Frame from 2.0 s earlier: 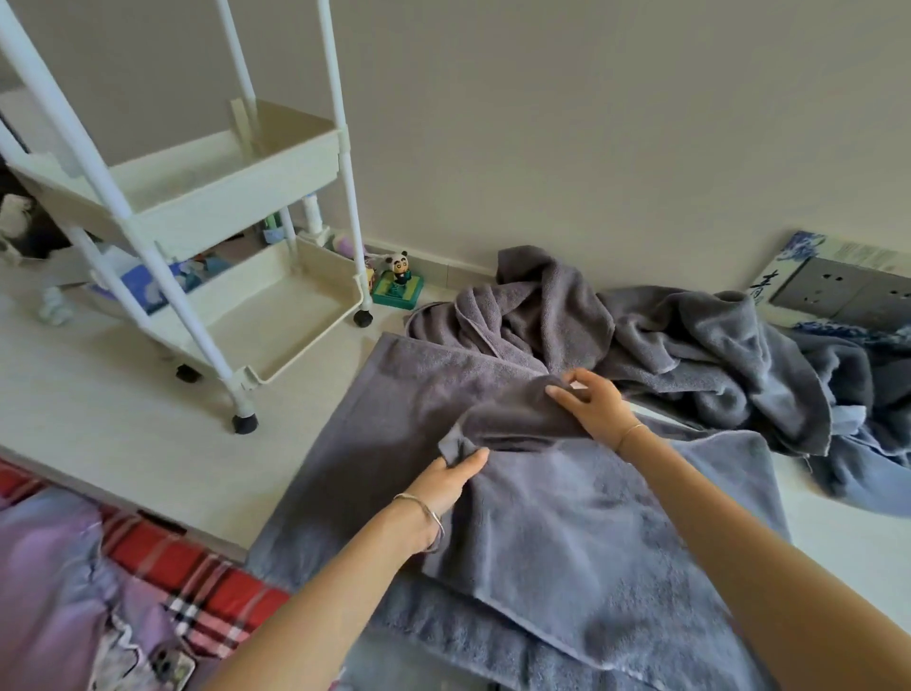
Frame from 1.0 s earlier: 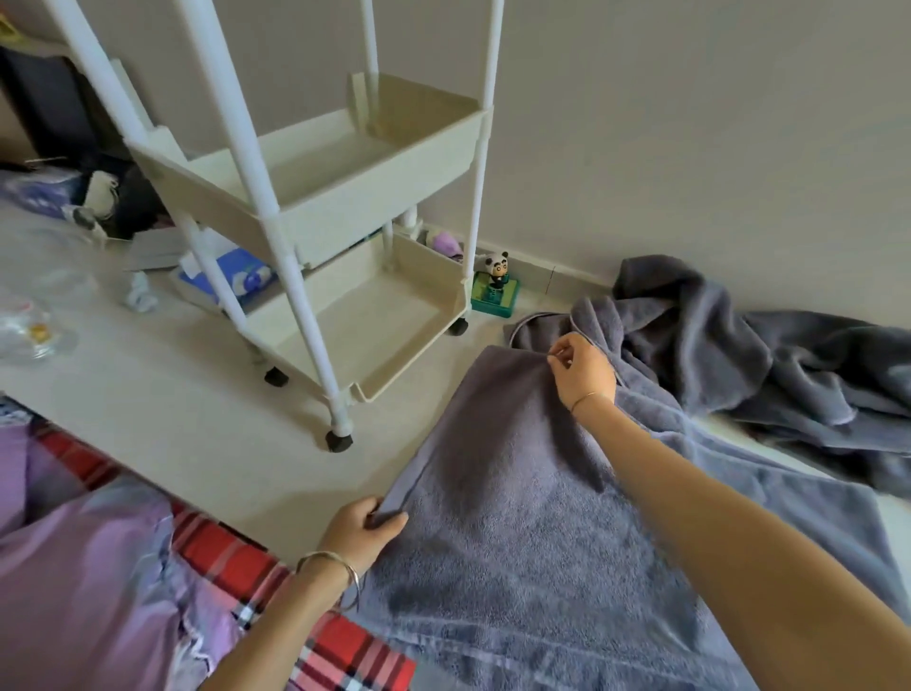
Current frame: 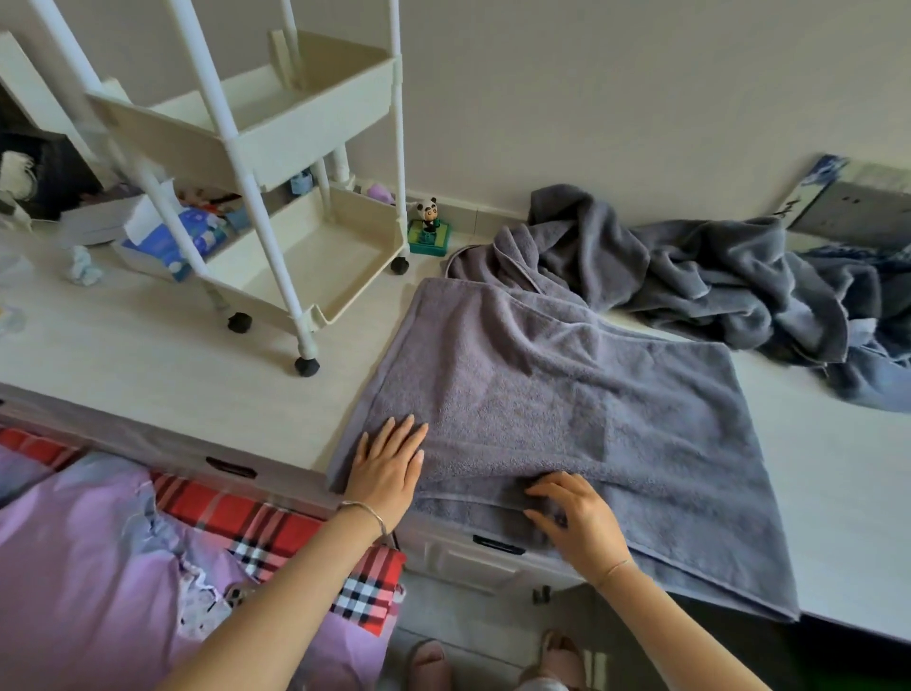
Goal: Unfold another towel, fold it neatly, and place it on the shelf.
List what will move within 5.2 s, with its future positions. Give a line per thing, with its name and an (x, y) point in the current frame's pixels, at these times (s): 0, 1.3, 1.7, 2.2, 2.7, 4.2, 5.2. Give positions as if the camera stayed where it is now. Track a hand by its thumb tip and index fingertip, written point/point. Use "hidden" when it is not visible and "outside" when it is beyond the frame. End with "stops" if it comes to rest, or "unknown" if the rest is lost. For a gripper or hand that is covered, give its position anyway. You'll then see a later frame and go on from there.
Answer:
gray-purple towel: (562, 427) (564, 427) (564, 437) (566, 422) (571, 423) (547, 407) (549, 418)
left hand: (426, 448)/(425, 423) (557, 415)/(534, 407) (577, 329)/(577, 308) (568, 302)/(563, 302) (594, 330)/(585, 305) (676, 482)/(679, 452) (658, 434)/(625, 399)
right hand: (527, 512)/(529, 496) (648, 453)/(651, 428) (671, 359)/(675, 338) (686, 338)/(692, 341) (711, 372)/(712, 350) (764, 619)/(773, 590) (760, 470)/(780, 456)

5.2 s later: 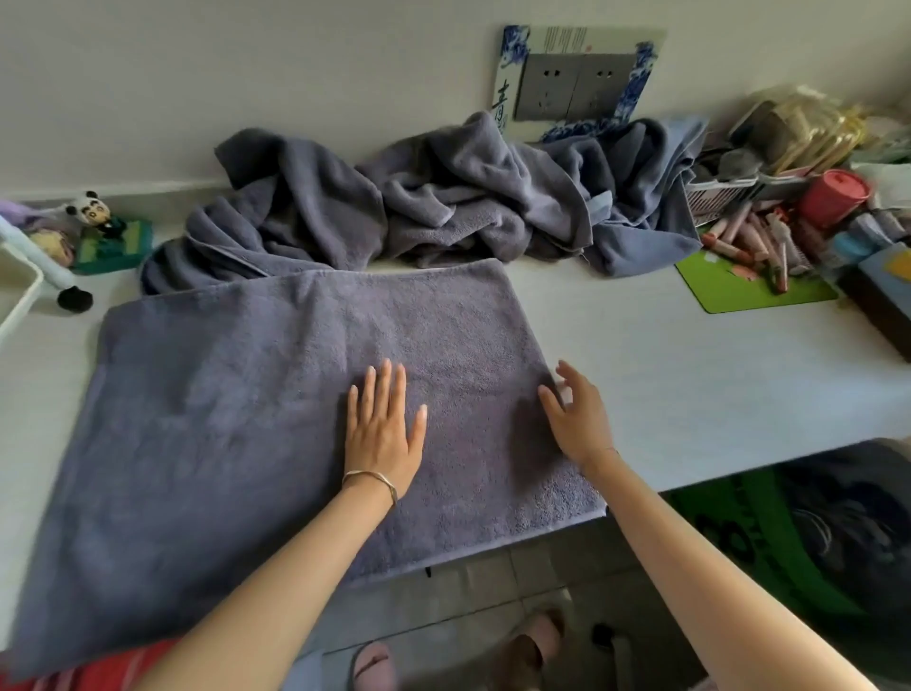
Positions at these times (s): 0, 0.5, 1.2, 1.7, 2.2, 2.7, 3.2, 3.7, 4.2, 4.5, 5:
gray-purple towel: (313, 427) (313, 411) (203, 457) (204, 470) (217, 460) (301, 480) (279, 414) (257, 446) (351, 470) (375, 469) (365, 457)
left hand: (424, 401)/(397, 367) (383, 396)/(358, 357) (68, 476)/(84, 440) (1, 470)/(77, 448) (115, 472)/(159, 420) (277, 455)/(277, 404) (258, 370)/(254, 335) (227, 412)/(231, 379) (323, 451)/(330, 411) (357, 439)/(362, 396) (260, 380)/(246, 363)
right hand: (541, 386)/(558, 361) (502, 318)/(493, 317) (116, 325)/(108, 320) (65, 419)/(100, 370) (230, 372)/(236, 356) (342, 436)/(363, 406) (304, 363)/(322, 333) (298, 329)/(329, 302) (460, 397)/(503, 427) (441, 395)/(459, 357) (443, 345)/(462, 327)

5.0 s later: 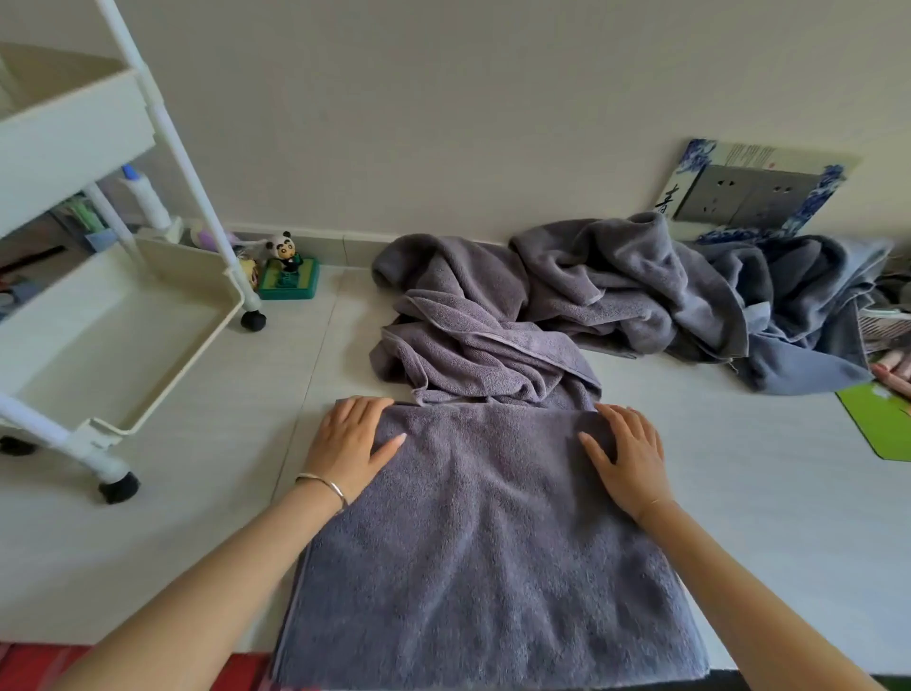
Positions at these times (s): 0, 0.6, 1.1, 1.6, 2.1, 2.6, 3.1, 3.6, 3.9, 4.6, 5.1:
gray-purple towel: (484, 534) (487, 515) (485, 525) (487, 530) (484, 532) (516, 585) (431, 551) (399, 568) (415, 553) (421, 531) (450, 527)
left hand: (404, 432)/(388, 410) (373, 404)/(346, 397) (350, 470)/(334, 478) (455, 556)/(450, 509) (434, 542)/(416, 476) (380, 531)/(362, 486) (307, 500)/(347, 487) (342, 494)/(338, 449) (391, 518)/(396, 484) (383, 503)/(373, 484) (412, 517)/(394, 490)
right hand: (580, 434)/(596, 416) (601, 422)/(614, 415) (627, 492)/(652, 490) (536, 575)/(556, 517) (621, 526)/(649, 534) (652, 532)/(637, 492) (360, 538)/(391, 469) (385, 520)/(403, 467) (420, 523)/(443, 472) (448, 643)/(422, 602) (563, 502)/(576, 526)

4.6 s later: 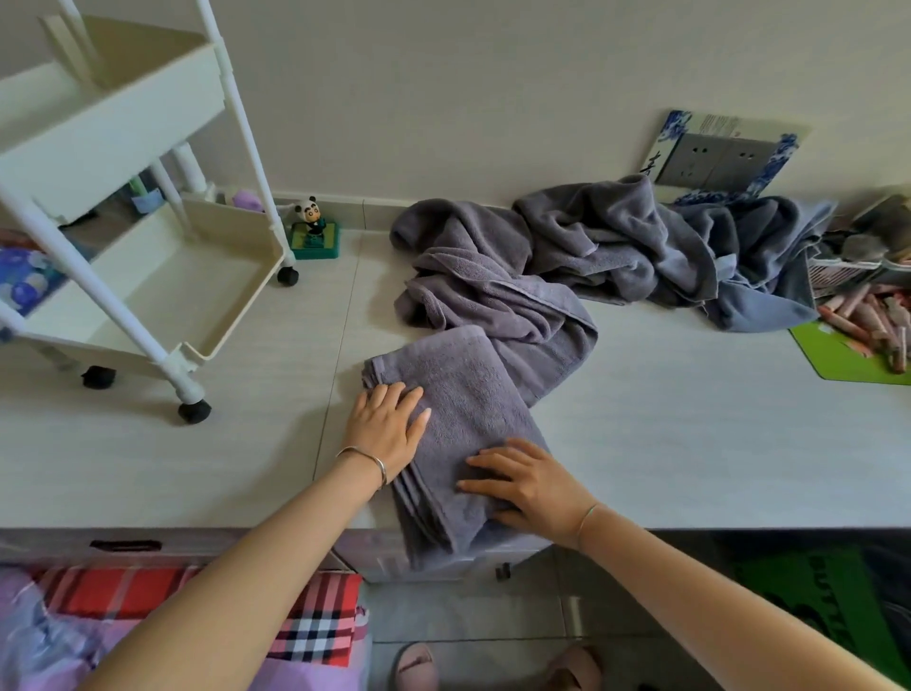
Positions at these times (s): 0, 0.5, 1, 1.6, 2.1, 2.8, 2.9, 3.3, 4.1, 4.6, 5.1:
gray-purple towel: (455, 435) (476, 429) (477, 432) (470, 435) (475, 435) (474, 443) (471, 449) (485, 335) outside outside outside
left hand: (423, 414)/(410, 405) (452, 418)/(431, 404) (442, 414)/(419, 389) (393, 393)/(381, 400) (427, 387)/(416, 360) (411, 395)/(373, 408) (415, 398)/(382, 423) (407, 282)/(396, 294) outside unknown
right hand: (485, 512)/(461, 485) (571, 405)/(580, 430) (557, 458)/(589, 471) (547, 449)/(587, 425) (546, 437)/(555, 401) (547, 435)/(560, 459) (542, 436)/(549, 453) (577, 313)/(573, 308) outside outside outside

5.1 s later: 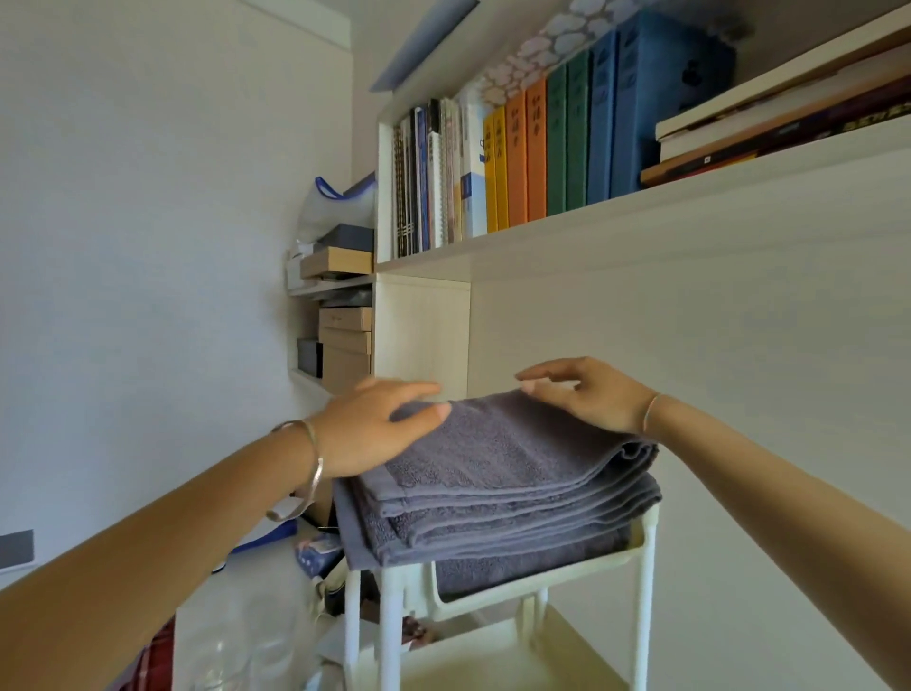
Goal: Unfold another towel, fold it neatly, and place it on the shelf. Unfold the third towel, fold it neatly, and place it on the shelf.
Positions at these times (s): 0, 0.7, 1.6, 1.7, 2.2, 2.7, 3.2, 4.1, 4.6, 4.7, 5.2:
gray-purple towel: (491, 470) (497, 463) (537, 427) (537, 427) (537, 427) hidden hidden hidden hidden hidden hidden
left hand: (458, 404)/(453, 380) (461, 429)/(455, 436) outside outside unknown
right hand: (520, 386)/(512, 383) (536, 457)/(539, 430) unknown

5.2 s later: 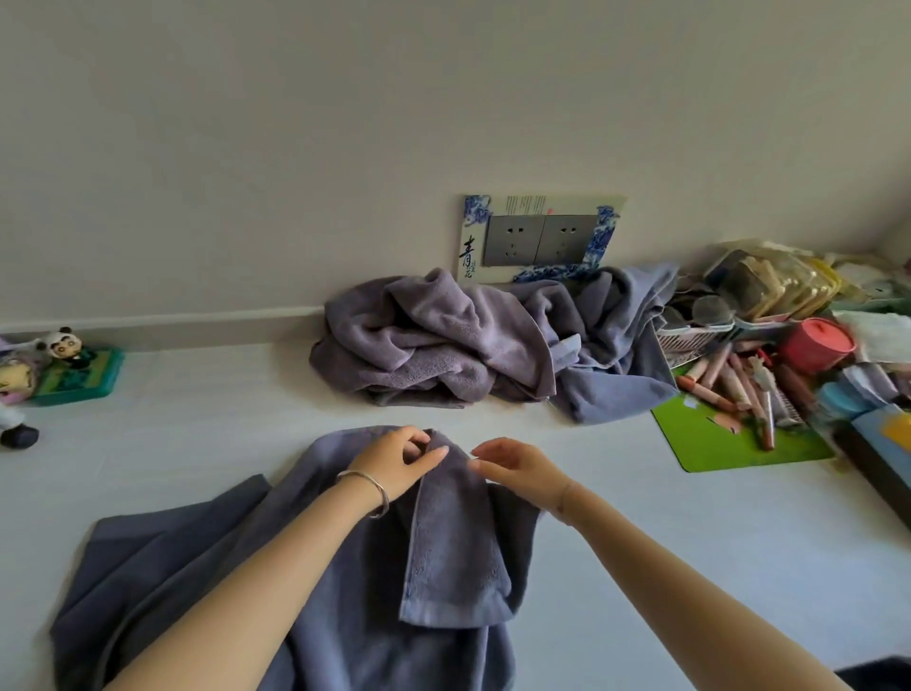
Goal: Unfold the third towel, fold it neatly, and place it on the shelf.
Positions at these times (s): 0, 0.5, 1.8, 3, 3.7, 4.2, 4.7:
gray-purple towel: (335, 577) (349, 587) (421, 585) (504, 580) (463, 614) (428, 608) (394, 656)
left hand: (444, 450)/(432, 443) (451, 426)/(449, 407) (494, 471)/(475, 441) (577, 498)/(549, 456) (343, 510)/(329, 481) (68, 629)/(120, 614) outside/(138, 639)
right hand: (468, 468)/(471, 460) (466, 461)/(475, 478) (654, 413)/(637, 425) (715, 478)/(727, 498) (415, 478)/(423, 453) outside/(128, 653) (162, 655)/(204, 632)

